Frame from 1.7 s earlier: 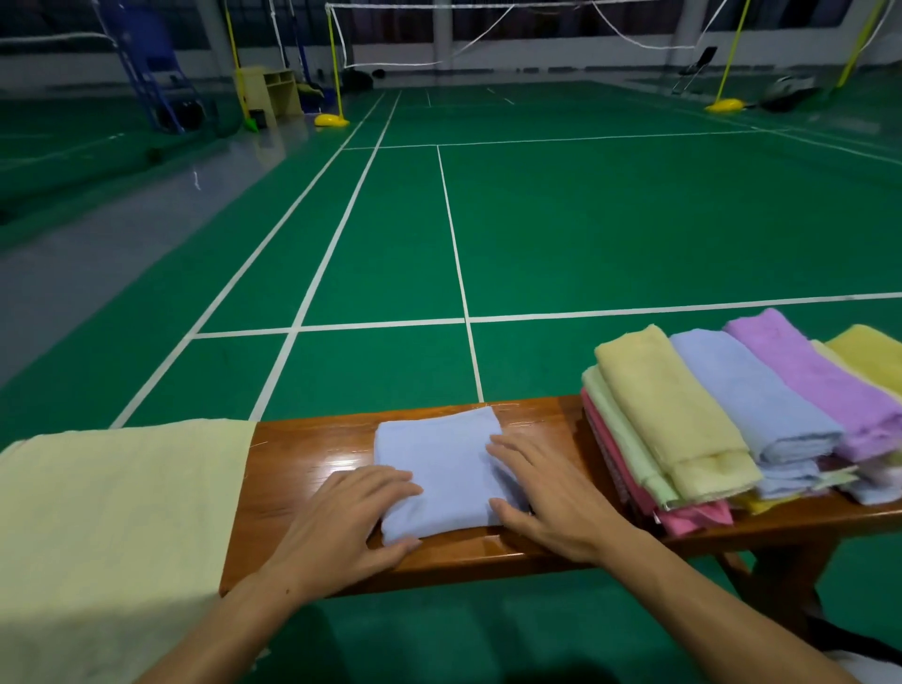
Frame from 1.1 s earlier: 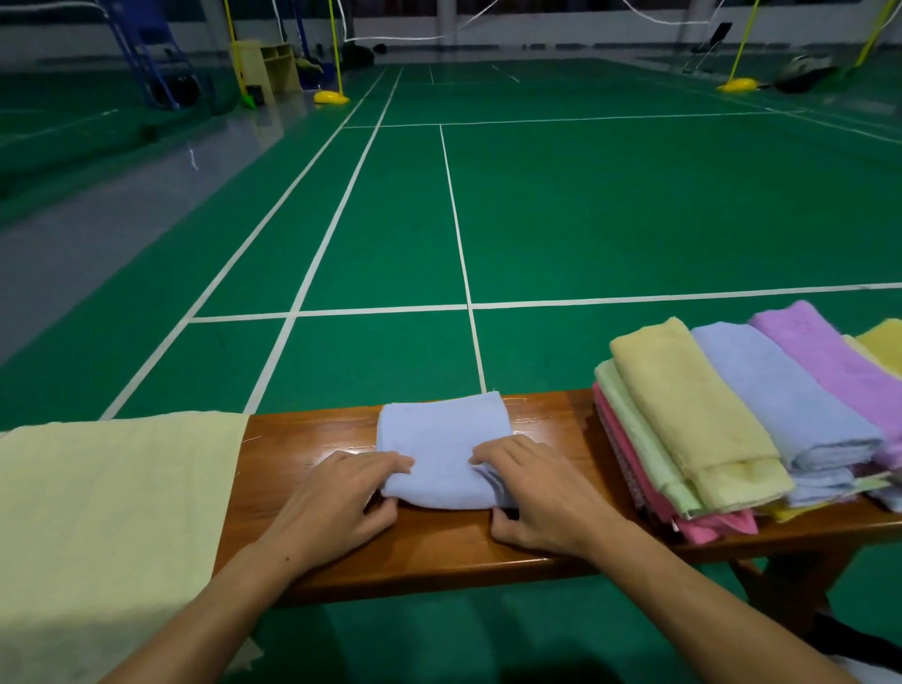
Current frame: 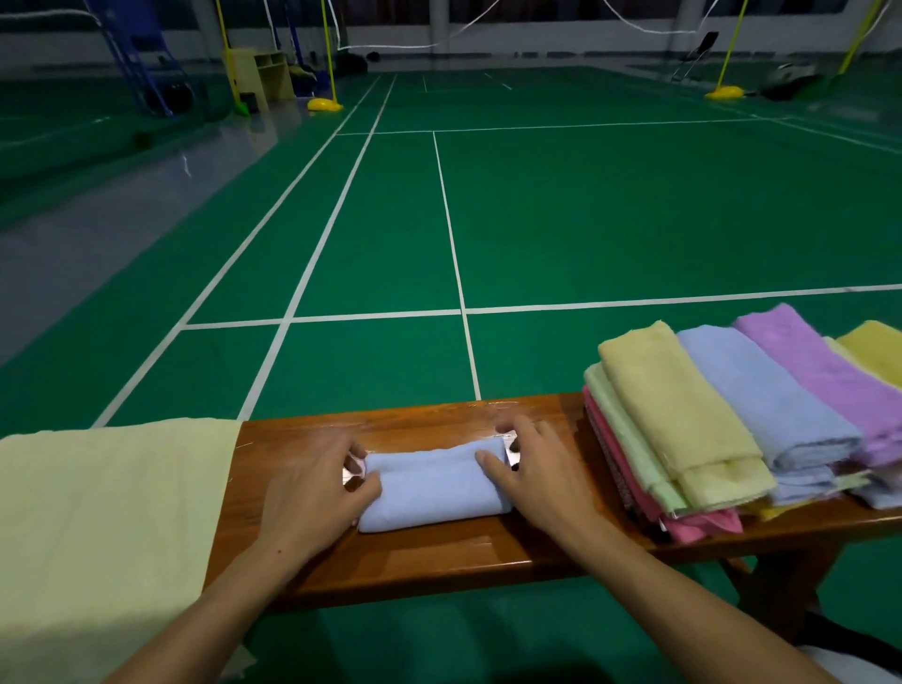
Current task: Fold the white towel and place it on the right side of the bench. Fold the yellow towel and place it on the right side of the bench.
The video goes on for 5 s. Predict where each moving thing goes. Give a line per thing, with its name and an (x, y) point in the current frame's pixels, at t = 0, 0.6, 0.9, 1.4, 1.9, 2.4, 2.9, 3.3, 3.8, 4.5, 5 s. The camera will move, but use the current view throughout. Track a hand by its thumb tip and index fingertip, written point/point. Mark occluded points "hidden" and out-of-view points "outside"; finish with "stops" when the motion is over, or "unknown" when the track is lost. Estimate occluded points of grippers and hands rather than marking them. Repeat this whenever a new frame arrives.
pale bluish-white towel: (433, 485) (428, 491) (425, 509) (423, 502) (483, 461) (776, 420) (839, 364) (826, 373) (845, 350) stops
pale yellow towel with white tag: (110, 536) (110, 536) (110, 536) (110, 536) (110, 536) (110, 536) (110, 536) (110, 536) (110, 536) (110, 536) outside
left hand: (377, 471)/(365, 461) (397, 478)/(386, 437) (393, 458)/(369, 470) (409, 445)/(392, 438) (468, 408)/(456, 387) (771, 349)/(758, 342) (897, 320)/(856, 292) (861, 375)/(838, 340) (708, 337)/(703, 332) (213, 549)/(172, 540) (169, 512)/(166, 522)
right hand: (484, 451)/(498, 429) (468, 476)/(462, 447) (443, 500)/(455, 481) (416, 512)/(436, 439) (541, 483)/(526, 421) outside outside outside/(877, 381) (823, 350)/(806, 343) (238, 524)/(238, 514) (165, 488)/(172, 514)

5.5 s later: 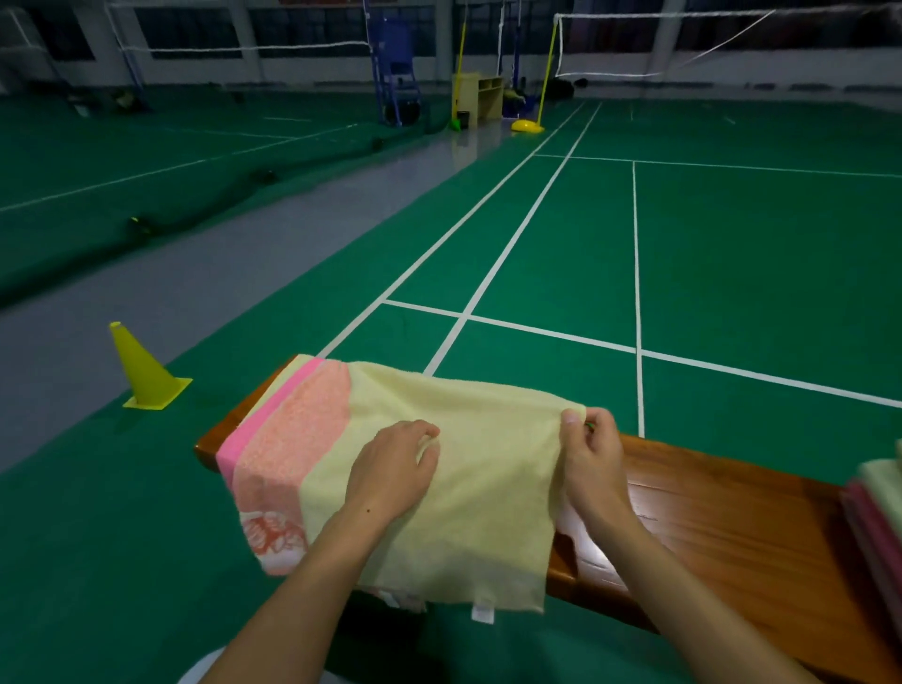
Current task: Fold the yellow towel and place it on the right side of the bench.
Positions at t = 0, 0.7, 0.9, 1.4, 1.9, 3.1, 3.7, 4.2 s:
pale yellow towel with white tag: (451, 479) (667, 545) (664, 542) (664, 542) (686, 538) (721, 430) (699, 531) (632, 528)
left hand: (434, 439)/(436, 425) (624, 520)/(575, 445) (596, 483)/(570, 437) (575, 442)/(586, 437) (577, 401)/(578, 381) (579, 286)/(562, 295) (582, 322)/(567, 330) (543, 377)/(535, 382)
right hand: (570, 411)/(564, 425) (812, 528)/(808, 538) (795, 550)/(799, 520) (800, 538)/(783, 501) (848, 472)/(855, 435) outside outside (763, 429)/(770, 438)

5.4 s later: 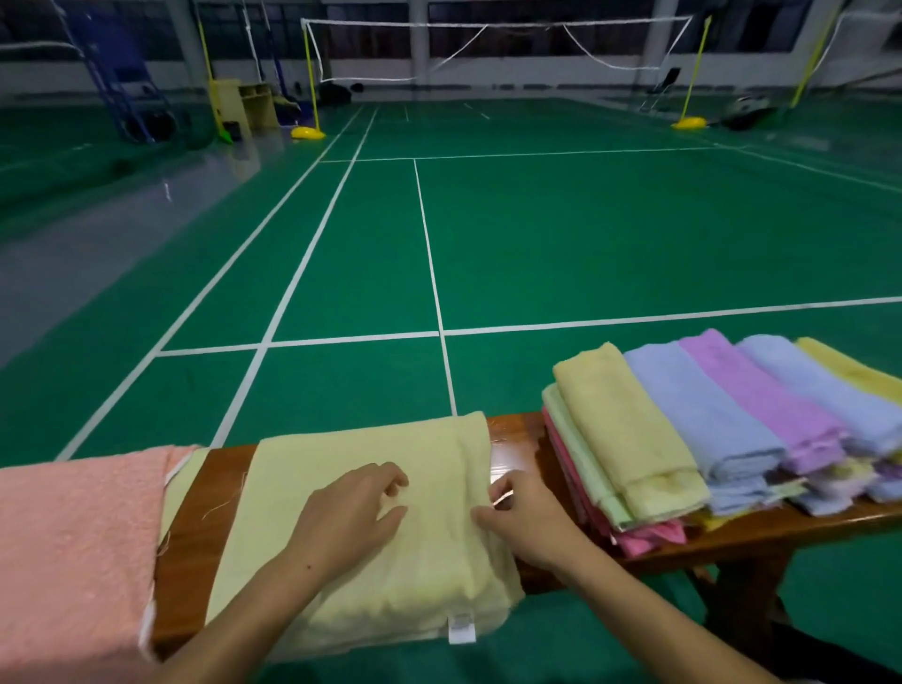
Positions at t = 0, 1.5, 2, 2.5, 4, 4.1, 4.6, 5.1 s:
pale yellow towel with white tag: (388, 522) (354, 546) (363, 530) (352, 526) (392, 532) (391, 514) (403, 520) (402, 526)
left hand: (410, 500)/(410, 477) (377, 473)/(374, 466) (386, 490)/(373, 471) (348, 480)/(336, 465) (301, 367)/(282, 377) (313, 390)/(297, 396) (355, 419)/(345, 409) (357, 460)/(358, 428)
right hand: (472, 512)/(489, 507) (444, 548)/(448, 523) (440, 475)/(443, 469) (428, 468)/(430, 455) (417, 356)/(430, 329) (423, 384)/(427, 361) (441, 404)/(449, 393) (450, 447)/(450, 431)

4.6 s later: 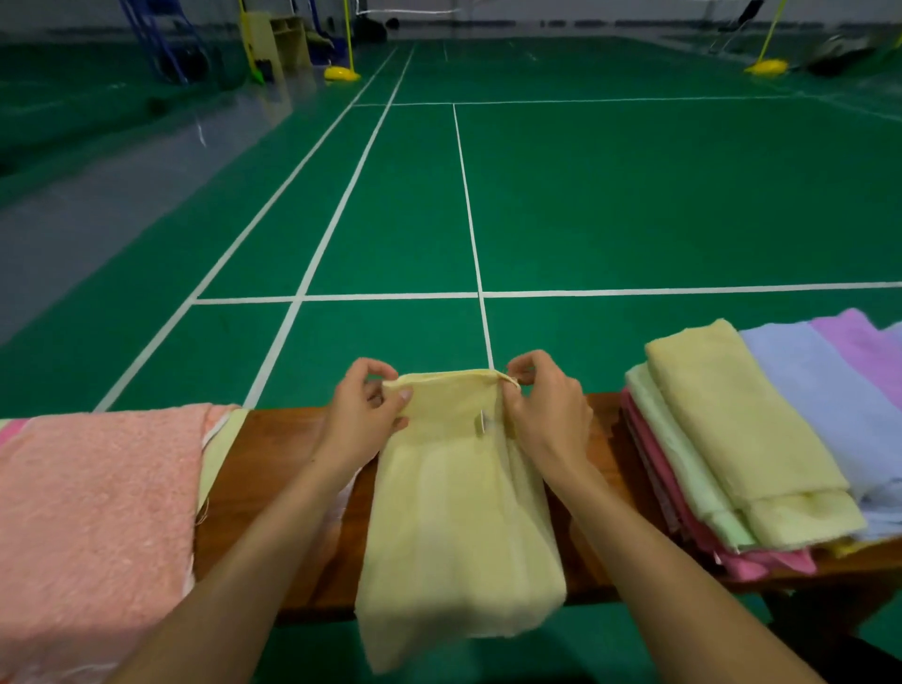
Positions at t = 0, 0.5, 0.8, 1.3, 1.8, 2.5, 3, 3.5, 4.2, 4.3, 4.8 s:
pale yellow towel with white tag: (458, 508) (461, 518) (460, 528) (466, 498) (465, 497) (463, 469) (472, 536) (469, 512) (462, 481) stops
left hand: (406, 391)/(395, 378) (410, 440)/(413, 403) (414, 542)/(410, 519) (430, 511)/(424, 475) (426, 583)/(419, 528) (412, 507)/(404, 503) (409, 541)/(409, 536) (409, 472)/(417, 433) (405, 417)/(403, 443) (387, 425)/(375, 460) (455, 477)/(451, 425)
right hand: (505, 379)/(514, 368) (517, 432)/(518, 413) (511, 529)/(508, 514) (506, 497)/(499, 474) (508, 568)/(508, 530) (513, 497)/(518, 493) (519, 532)/(524, 553) (513, 524)/(494, 481) (508, 410)/(523, 412) (511, 410)/(529, 415) (469, 464)/(470, 422)

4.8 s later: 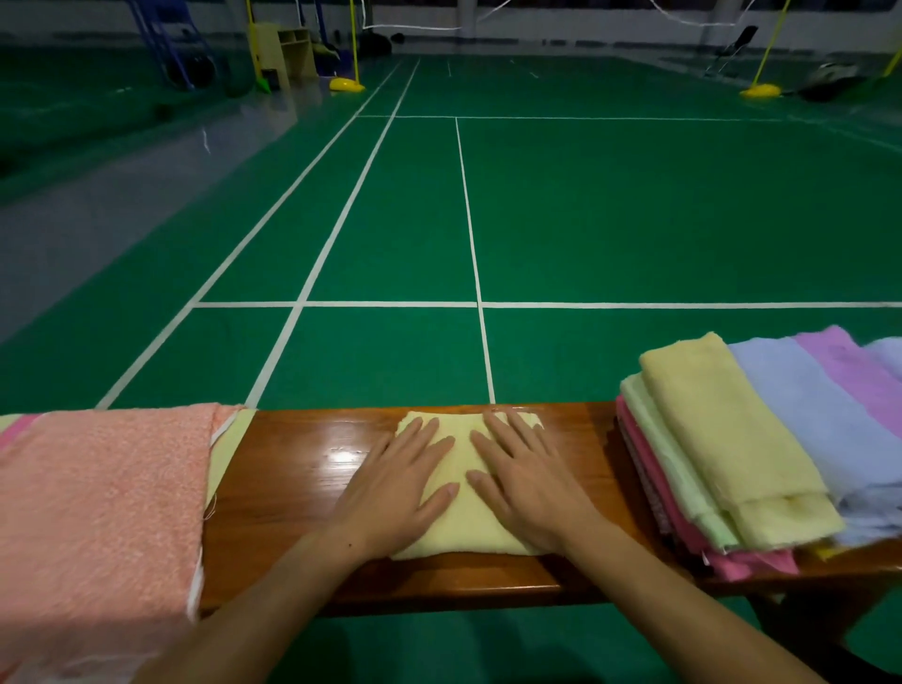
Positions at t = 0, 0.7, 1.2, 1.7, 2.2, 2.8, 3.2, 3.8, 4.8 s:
pale yellow towel with white tag: (462, 484) (483, 492) (481, 456) (476, 497) (459, 494) (457, 513) (460, 494) (793, 551) outside
left hand: (458, 479)/(454, 429) (437, 562)/(437, 505) (423, 477)/(423, 463) (412, 456)/(398, 461) (435, 470)/(408, 429) (436, 463)/(421, 434) (420, 418)/(406, 400) (628, 397)/(601, 377) outside
right hand: (472, 467)/(472, 426) (518, 559)/(519, 506) (529, 476)/(528, 464) (522, 453)/(543, 455) (492, 478)/(483, 449) (448, 490)/(468, 451) (477, 487)/(471, 424) (745, 514)/(724, 498) outside

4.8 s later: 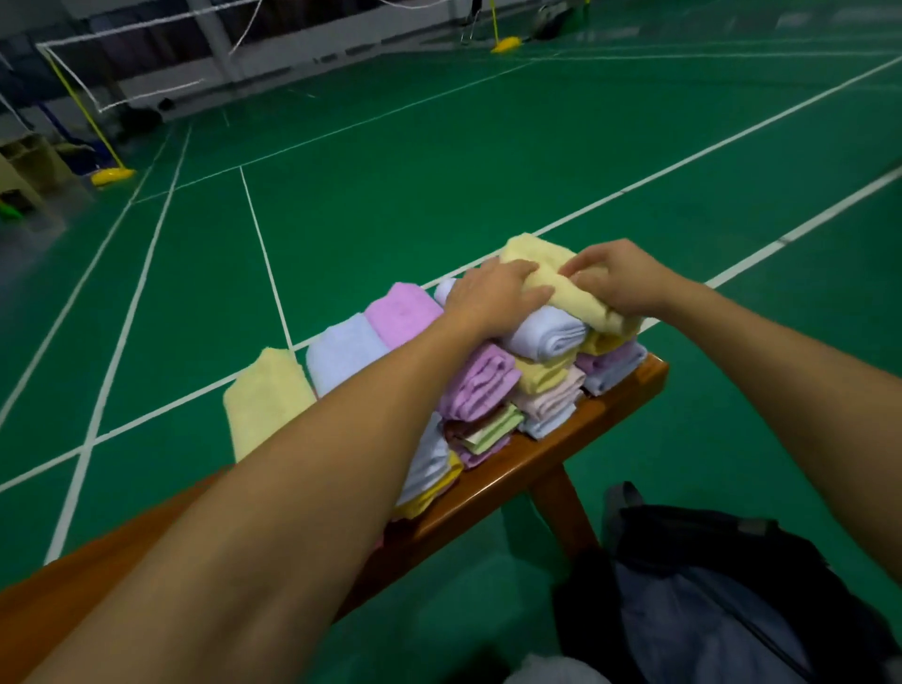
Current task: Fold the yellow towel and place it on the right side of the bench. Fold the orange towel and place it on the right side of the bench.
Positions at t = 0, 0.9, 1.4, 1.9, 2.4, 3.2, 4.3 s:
pale yellow towel with white tag: (567, 282) (573, 265) stops
left hand: (549, 287)/(529, 265) (287, 318)/(292, 311) outside outside outside outside outside
right hand: (576, 282)/(561, 282) (344, 298)/(344, 286) outside outside outside outside (165, 571)/(155, 548)

